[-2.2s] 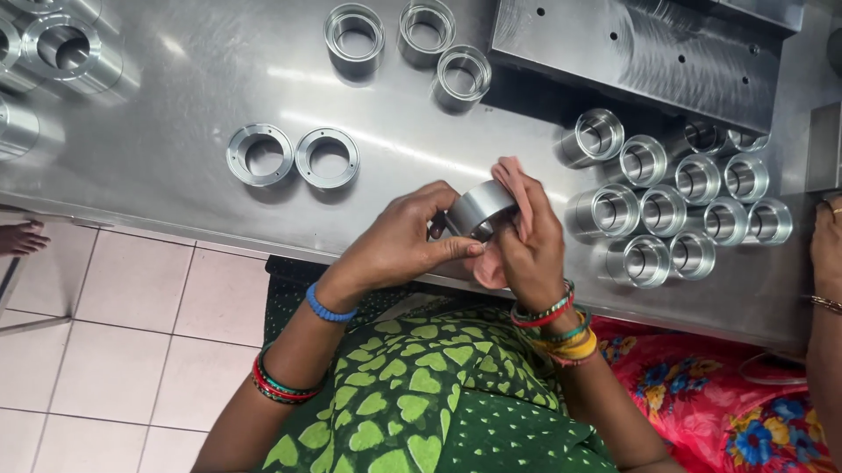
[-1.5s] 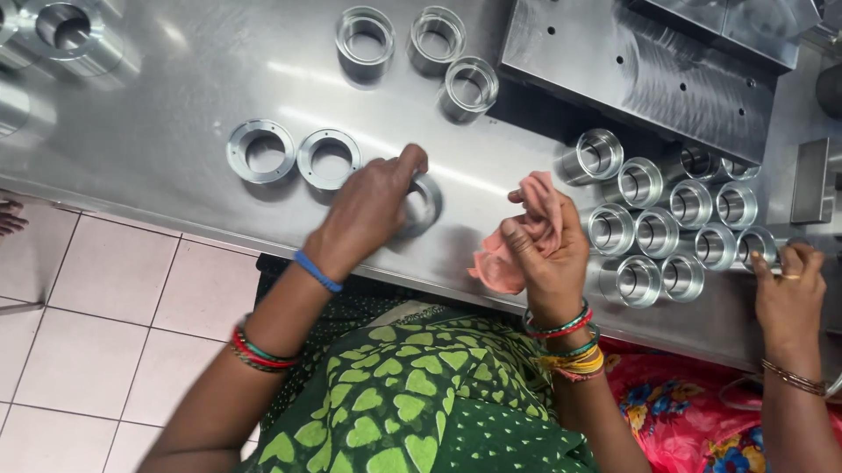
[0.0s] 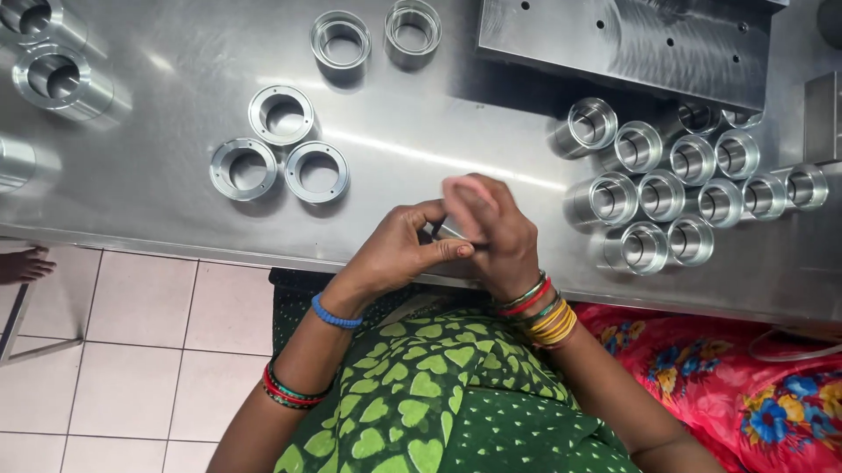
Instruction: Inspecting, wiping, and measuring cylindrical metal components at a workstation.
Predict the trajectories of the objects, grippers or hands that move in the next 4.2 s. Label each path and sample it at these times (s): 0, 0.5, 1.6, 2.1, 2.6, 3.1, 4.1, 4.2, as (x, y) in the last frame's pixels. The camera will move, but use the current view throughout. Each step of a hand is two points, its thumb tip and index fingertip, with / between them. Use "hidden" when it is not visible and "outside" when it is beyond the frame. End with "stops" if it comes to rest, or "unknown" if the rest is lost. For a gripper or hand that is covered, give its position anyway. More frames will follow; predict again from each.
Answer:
pink cloth: (470, 208) (503, 214) (510, 227) (497, 250) (494, 259) (520, 225) (536, 202) (496, 173)
steel ring: (455, 226) (459, 189) (368, 182) stops
steel ring: (341, 43) (341, 43) (360, 66) (510, 209) (501, 210) (479, 183) (343, 119) (343, 119)
steel ring: (413, 30) (413, 30) (413, 30) (413, 30) (413, 30) (413, 30) (443, 110) (478, 173)
left hand: (470, 251)/(472, 233) (437, 219)/(444, 178) (375, 101)/(370, 88) (498, 248)/(502, 224) (497, 254)/(498, 226) (470, 209)/(472, 118) (458, 136)/(450, 125) (482, 181)/(472, 171)
right hand: (450, 223)/(456, 177) (481, 218)/(500, 155) (500, 212)/(511, 170) (496, 209)/(495, 173) (493, 217)/(476, 189) (496, 224)/(525, 164) (515, 201)/(530, 158) (501, 198)/(491, 153)

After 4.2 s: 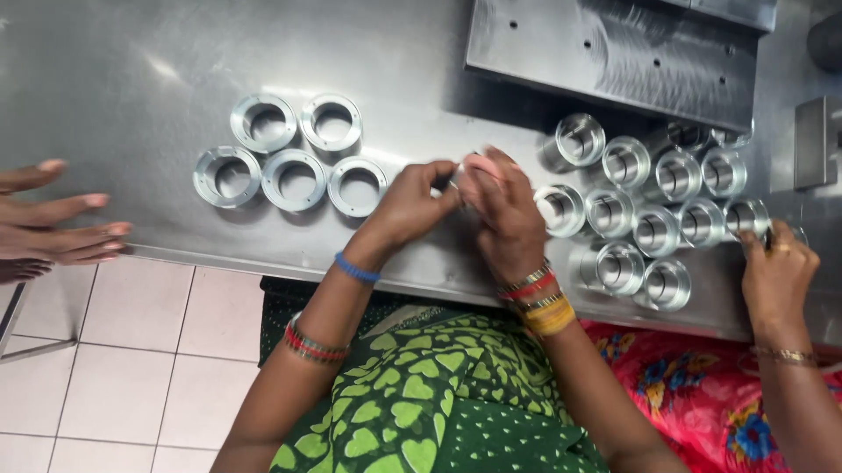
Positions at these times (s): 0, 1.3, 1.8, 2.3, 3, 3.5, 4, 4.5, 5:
pink cloth: (480, 181) (493, 222) (519, 233) (506, 243) (502, 246) (364, 223) (265, 264) (257, 253) (249, 241)
steel ring: (228, 176) (228, 176) (228, 176) (179, 181) hidden hidden hidden hidden hidden
steel ring: (293, 180) (293, 180) (293, 180) (257, 184) hidden hidden hidden hidden hidden
steel ring: (263, 124) (263, 124) (263, 124) (221, 130) hidden hidden hidden hidden hidden
steel ring: (357, 187) (357, 187) (357, 187) (297, 248) hidden hidden hidden hidden hidden
steel ring: (331, 124) (331, 124) (331, 124) (293, 139) hidden hidden hidden hidden hidden
steel ring: (463, 181) (440, 181) (409, 170) (319, 195) hidden hidden hidden hidden hidden
steel ring: (558, 210) (558, 210) (558, 210) (558, 210) (558, 210) (565, 221) (714, 109) (766, 21) (740, 33)
steel ring: (618, 268) (618, 268) (618, 268) (618, 268) (618, 268) (618, 268) (618, 268) (618, 268) (669, 281)
left hand: (467, 190)/(458, 180) (443, 199)/(437, 139) (393, 165)/(402, 128) (303, 188)/(278, 147) (64, 67)/(25, 3) (398, 217)/(414, 167) (315, 249)/(303, 189) (705, 77)/(728, 61) (722, 66)/(744, 53)
right hand: (486, 206)/(474, 162) (449, 225)/(473, 168) (493, 224)/(505, 192) (479, 234)/(485, 201) (488, 238)/(503, 193) (528, 258)/(538, 232) (687, 149)/(696, 139) (748, 41)/(754, 16) (615, 335)/(593, 314)

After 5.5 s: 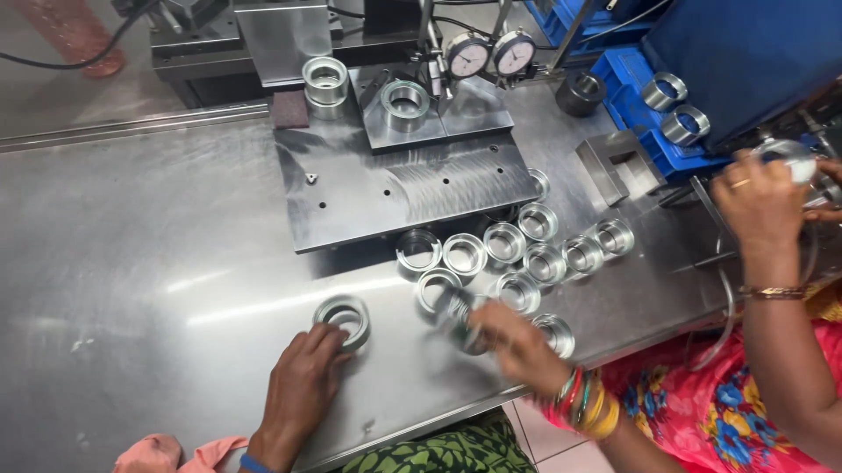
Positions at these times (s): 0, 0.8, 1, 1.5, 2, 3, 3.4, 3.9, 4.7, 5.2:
steel fixture with dial gauges: (397, 150) (397, 150) (397, 150) (397, 150) (397, 150) (397, 150) (377, 177) (368, 172) (384, 135) (391, 126)
steel ring: (342, 322) (327, 392) stops
steel ring: (460, 319) (479, 91) (468, 95) (369, 274) (307, 304) (391, 246) stops
steel ring: (473, 320) (473, 320) (475, 329) (497, 286) (456, 95) (415, 358) stops
left hand: (346, 357)/(344, 338) (466, 145)/(471, 94) (464, 125)/(469, 111) (374, 306)/(374, 286) (330, 334)/(318, 324) (253, 229)/(221, 203) (273, 192)/(273, 204) (267, 187)/(268, 195) (289, 148)/(292, 166) (295, 143)/(302, 161)
right hand: (489, 338)/(469, 322) (484, 122)/(480, 100) (625, 204)/(620, 202) (491, 302)/(489, 282) (460, 115)/(456, 104) (468, 183)/(466, 178) (485, 164)/(481, 172) (484, 163)/(479, 171) (489, 145)/(480, 156) (486, 137)/(479, 143)

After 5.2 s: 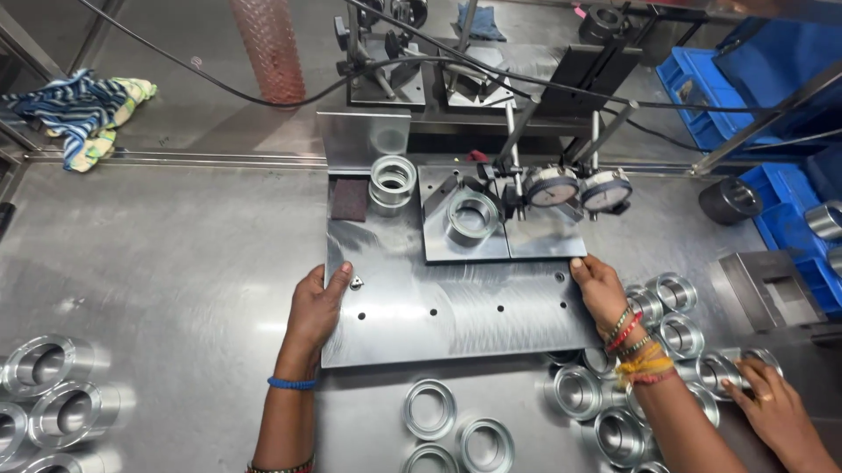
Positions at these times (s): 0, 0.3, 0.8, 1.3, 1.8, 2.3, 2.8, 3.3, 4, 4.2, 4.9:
steel fixture with dial gauges: (454, 256) (446, 260) (443, 232) (436, 235) (425, 233) stops
steel ring: (429, 409) (429, 409) (429, 409) (429, 409) (428, 403) (391, 430) (386, 424) stops
steel ring: (485, 447) (485, 447) (485, 447) (485, 447) outside outside outside stops
steel ring: (464, 384) (464, 384) (464, 384) (464, 384) (541, 322) (452, 378) (468, 391) (466, 384) (521, 192) (505, 177) (457, 366)
steel ring: (578, 392) (578, 392) (578, 392) (578, 392) (578, 392) (512, 412) (525, 234) (510, 187) (474, 428) (469, 434) (469, 434)
steel ring: (621, 436) (621, 436) (621, 436) (621, 436) (621, 436) (621, 436) (621, 436) (621, 436) (621, 436) (591, 430) (549, 275)
left hand: (349, 265)/(356, 278) (343, 269)/(345, 287) (336, 249)/(329, 250) (325, 258)/(322, 260) (462, 427)/(456, 388) (441, 434)/(457, 406) (448, 431)/(462, 435) (466, 424)/(467, 407) (512, 219)/(520, 219) (503, 202)/(507, 203) (447, 402)/(464, 383)
right hand: (573, 261)/(564, 263) (568, 259)/(557, 262) (560, 250)/(558, 244) (560, 247)/(558, 243) (524, 363)/(534, 341) (510, 455)/(509, 426) (533, 260)/(529, 251) (501, 207)/(502, 195) (487, 467)/(475, 440) (555, 441)/(557, 405) (551, 295)/(551, 284)

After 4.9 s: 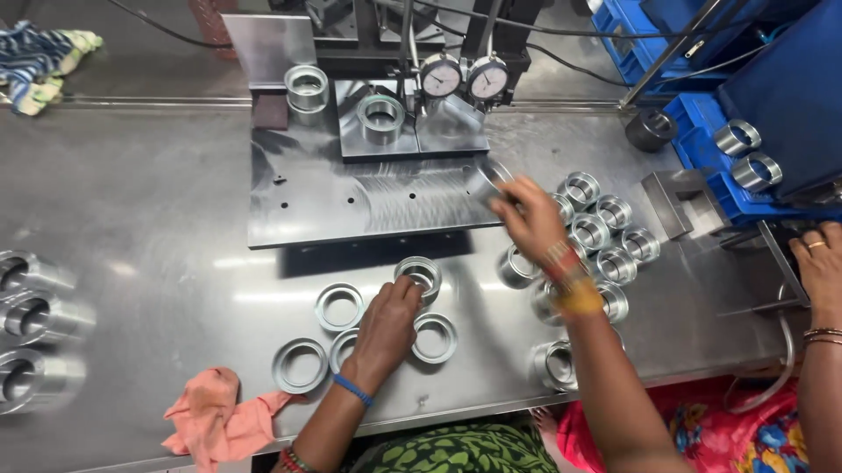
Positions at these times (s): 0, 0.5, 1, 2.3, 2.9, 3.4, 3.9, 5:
steel ring: (339, 307) (313, 313) (311, 287) stops
steel ring: (417, 279) (369, 307) (347, 254) stops
steel ring: (432, 338) (398, 351) (367, 309) hidden (354, 290) stops
steel ring: (489, 180) (442, 116) (467, 338) (404, 323) (404, 323) (406, 319) (387, 322) (387, 322)
steel ring: (521, 264) (521, 264) (521, 264) (458, 112) (449, 227) (403, 253) (391, 271) (391, 271)
steel ring: (559, 364) (559, 364) (559, 364) (575, 276) (476, 125) (456, 104) (465, 320) (443, 349)
steel ring: (573, 247) (573, 247) (573, 247) (573, 247) (573, 247) (573, 247) (573, 247) (463, 129)
steel ring: (576, 285) (576, 285) (576, 285) (576, 285) (576, 285) (576, 285) (576, 285) (572, 235)
left hand: (409, 310)/(424, 292) (383, 349)/(374, 319) (407, 310)/(418, 284) (460, 145)/(457, 139) (428, 261)/(433, 254) (422, 285)/(400, 278) (444, 310)/(457, 263) (464, 156)/(464, 149)
right hand: (494, 202)/(494, 192) (438, 132)/(438, 120) (486, 363)/(471, 344) (569, 322)/(565, 309) (483, 154)/(479, 146) (454, 137)/(454, 132) (479, 359)/(454, 341) (570, 253)/(571, 253)

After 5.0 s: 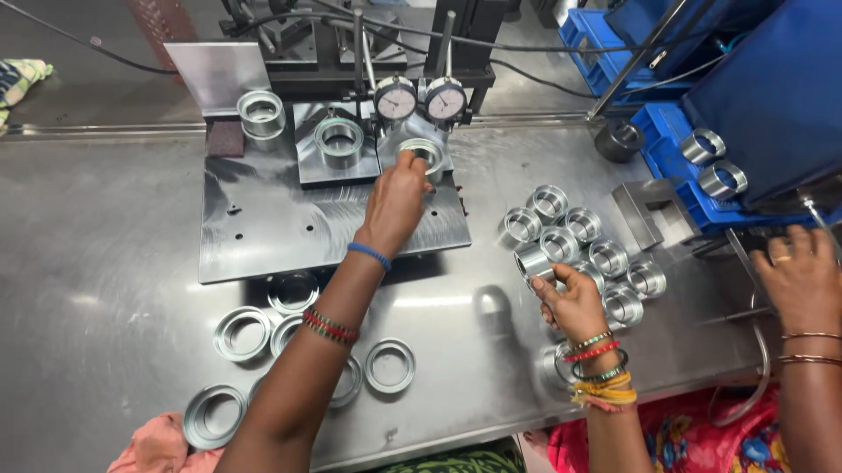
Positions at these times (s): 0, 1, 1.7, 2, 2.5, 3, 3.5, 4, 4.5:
steel ring: (289, 336) (289, 336) (315, 340) (288, 316) stops
steel ring: (341, 313) (341, 313) (356, 307) (358, 306) (341, 299) stops
steel ring: (420, 158) (396, 310) (395, 340) (380, 341) (369, 344) (369, 344) (369, 344) (369, 344) hidden
steel ring: (534, 263) (404, 139) (437, 305) (409, 307) (389, 298) stops
steel ring: (570, 361) (570, 361) (570, 361) (570, 361) (588, 362) (449, 325) (369, 198) (415, 131) (441, 205)
steel ring: (578, 327) (578, 327) (578, 327) (578, 327) (603, 311) (452, 184) (413, 129) (538, 270) (477, 336)
left hand: (421, 185)/(421, 178) (399, 340)/(393, 329) (389, 402)/(387, 351) (357, 390)/(380, 330) (562, 384)/(578, 367) (449, 346)/(438, 335) (389, 220)/(379, 209) (420, 157)/(423, 155) (435, 231)/(445, 218)
right hand: (533, 280)/(535, 279) (404, 161)/(395, 152) (456, 325)/(444, 314) (427, 336)/(408, 307) (601, 336)/(592, 320) (462, 202)/(458, 187) (416, 156)/(414, 144) (544, 298)/(547, 280) (498, 357)/(485, 341)

